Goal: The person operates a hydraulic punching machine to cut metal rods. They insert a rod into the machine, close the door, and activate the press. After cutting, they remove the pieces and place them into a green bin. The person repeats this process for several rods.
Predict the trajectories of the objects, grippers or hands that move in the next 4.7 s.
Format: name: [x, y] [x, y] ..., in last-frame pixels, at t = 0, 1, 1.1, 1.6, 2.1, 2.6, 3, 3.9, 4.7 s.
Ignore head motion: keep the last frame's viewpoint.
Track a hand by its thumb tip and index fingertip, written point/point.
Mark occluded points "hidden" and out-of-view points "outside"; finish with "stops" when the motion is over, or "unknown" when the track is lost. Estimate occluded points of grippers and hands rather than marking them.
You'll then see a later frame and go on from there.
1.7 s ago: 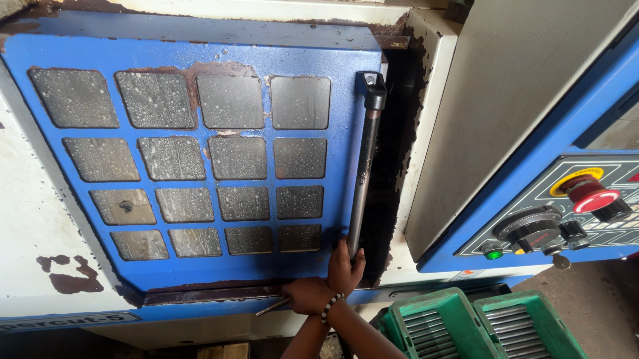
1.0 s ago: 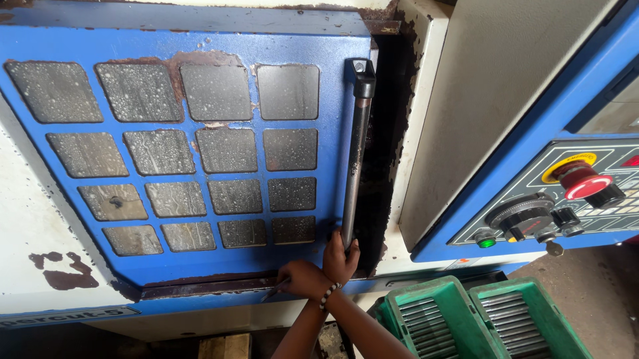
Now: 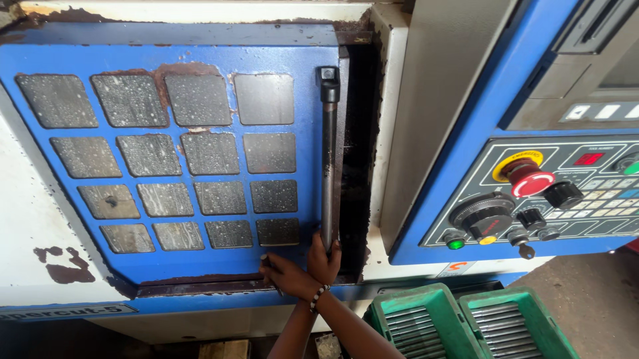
blue sliding machine door: [187, 166] [201, 170] [205, 166] [219, 163] [223, 166] [221, 166] [216, 170] [221, 171] [204, 175]
short steel rod: [273, 275] [281, 262] [281, 259] [284, 257] [280, 261] [279, 245] [277, 251] [291, 240] [283, 252]
left hand: [338, 236]/[330, 225] [349, 237]/[336, 223] [351, 238]/[335, 220] [354, 244]/[342, 219] [354, 246]/[344, 224] [360, 240]/[355, 237] [357, 239]/[352, 231] [363, 241]/[356, 231] [355, 246]/[348, 243]
right hand: [255, 268]/[258, 269] [261, 261]/[265, 258] [264, 262]/[268, 258] [269, 262]/[269, 248] [265, 268]/[265, 254] [269, 244]/[277, 253] [271, 257]/[277, 258] [280, 241]/[282, 243] [270, 249]/[272, 253]

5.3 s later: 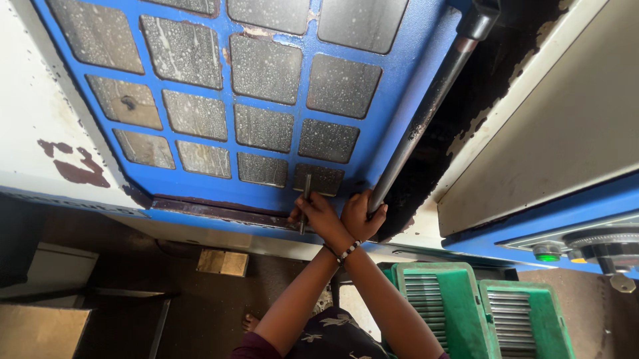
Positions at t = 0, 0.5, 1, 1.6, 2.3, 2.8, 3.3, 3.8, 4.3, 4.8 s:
short steel rod: [305, 203] [304, 208] [300, 214] [297, 221] [296, 215] [293, 213] [290, 212] [292, 225] [286, 230] [283, 234]
right hand: [296, 196]/[295, 201] [298, 199]/[296, 203] [292, 204]/[292, 208] [284, 214]/[289, 216] [289, 221]/[295, 189] [289, 221]/[292, 197] [289, 220]/[290, 211] [285, 230]/[281, 217] [287, 235]/[278, 227] [288, 237]/[281, 231]

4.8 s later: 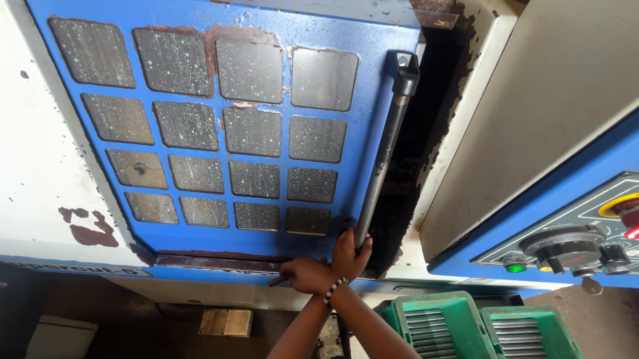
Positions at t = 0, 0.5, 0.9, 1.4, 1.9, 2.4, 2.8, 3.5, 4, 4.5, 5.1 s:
short steel rod: [285, 278] [284, 284] [285, 284] [285, 286] [285, 287] [284, 287] [283, 287] [284, 288] [284, 288] [282, 274] [290, 245]
right hand: [289, 281]/[282, 276] [295, 287]/[286, 283] [294, 289]/[289, 282] [293, 292]/[292, 285] [293, 293]/[292, 285] [294, 293]/[292, 287] [293, 293]/[291, 286] [295, 293]/[293, 287] [294, 293]/[292, 287] [288, 281]/[287, 272] [282, 251]/[284, 248]

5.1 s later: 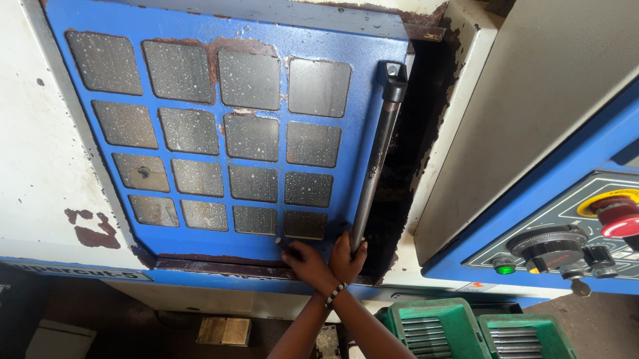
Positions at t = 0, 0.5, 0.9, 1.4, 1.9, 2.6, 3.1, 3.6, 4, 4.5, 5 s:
blue sliding machine door: [223, 150] [218, 149] [220, 151] [222, 151] [221, 151] [214, 148] [222, 153] [250, 153] [260, 154] [251, 163] [218, 177]
short steel rod: [290, 250] [298, 252] [296, 253] [293, 253] [292, 246] [287, 253] [298, 256] [315, 243] [322, 242] [313, 243] [292, 250]
left hand: [367, 242]/[361, 237] [363, 241]/[358, 237] [364, 242]/[357, 239] [367, 244]/[361, 238] [367, 243]/[359, 235] [356, 239]/[346, 231] [368, 245]/[359, 239] [386, 252]/[373, 234] [378, 247]/[366, 229] [388, 262]/[380, 242] [370, 280]/[368, 265]
right hand: [282, 256]/[284, 253] [289, 252]/[290, 242] [290, 255]/[288, 242] [287, 257]/[282, 244] [287, 254]/[284, 245] [280, 257]/[275, 248] [298, 241]/[288, 247] [314, 232]/[308, 239] [321, 229]/[316, 234] [318, 230]/[307, 240] [299, 235]/[283, 255]

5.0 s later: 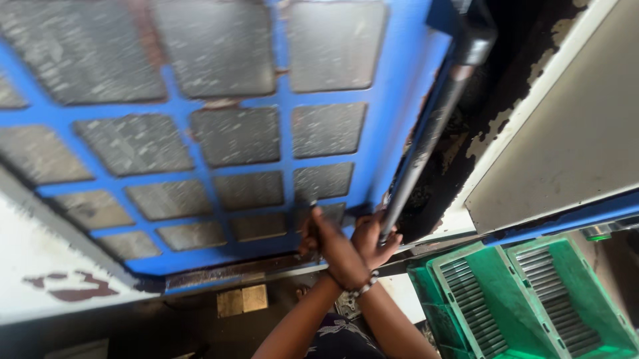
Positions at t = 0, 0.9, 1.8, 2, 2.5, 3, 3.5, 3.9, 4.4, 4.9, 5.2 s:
blue sliding machine door: [198, 160] [104, 187] [107, 192] [89, 193] [80, 208] [66, 217] [79, 218] [105, 210] [131, 197] [175, 235] [187, 216]
short steel rod: [315, 227] hidden [256, 151] [243, 159] [226, 158] stops
short machined steel rod: hidden hidden [258, 168] [254, 181] [237, 183] [249, 185] [251, 202] [262, 199] [322, 227] [519, 250] [542, 225]
left hand: [398, 236]/[392, 221] [207, 246]/[207, 261] [170, 249]/[171, 259] [167, 253]/[168, 272] [165, 262]/[169, 277] [165, 268]/[168, 276] [171, 272]/[172, 288] [171, 263]/[171, 273] [164, 226]/[162, 235] [162, 227]/[169, 216] [189, 213]/[186, 199]
right hand: [319, 210]/[305, 234] [294, 226]/[290, 233] [291, 147]/[265, 150] [274, 147]/[258, 158] [237, 144]/[234, 156] [236, 162]/[247, 159] [237, 183]/[248, 160] [254, 174]/[251, 161] [318, 229]/[310, 227] [517, 251]/[534, 226] [540, 224]/[566, 200]

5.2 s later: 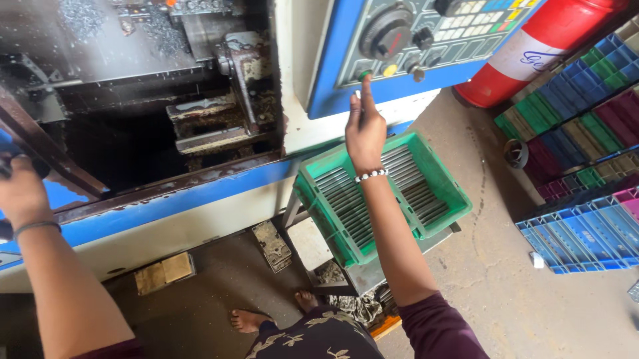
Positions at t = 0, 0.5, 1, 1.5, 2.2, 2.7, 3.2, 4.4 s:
blue sliding machine door: [40, 165] [33, 102] [16, 37] [22, 187] stops
short machined steel rod: [358, 98] [325, 194] [314, 238] [252, 239] outside outside hidden outside
left hand: [20, 143]/[16, 132] [182, 119]/[163, 113] [260, 108]/[236, 89] [203, 288]/[196, 276] outside outside unknown
right hand: [355, 96]/[370, 72] [318, 192]/[318, 190] [310, 240]/[314, 238] [255, 243]/[263, 244] outside outside unknown

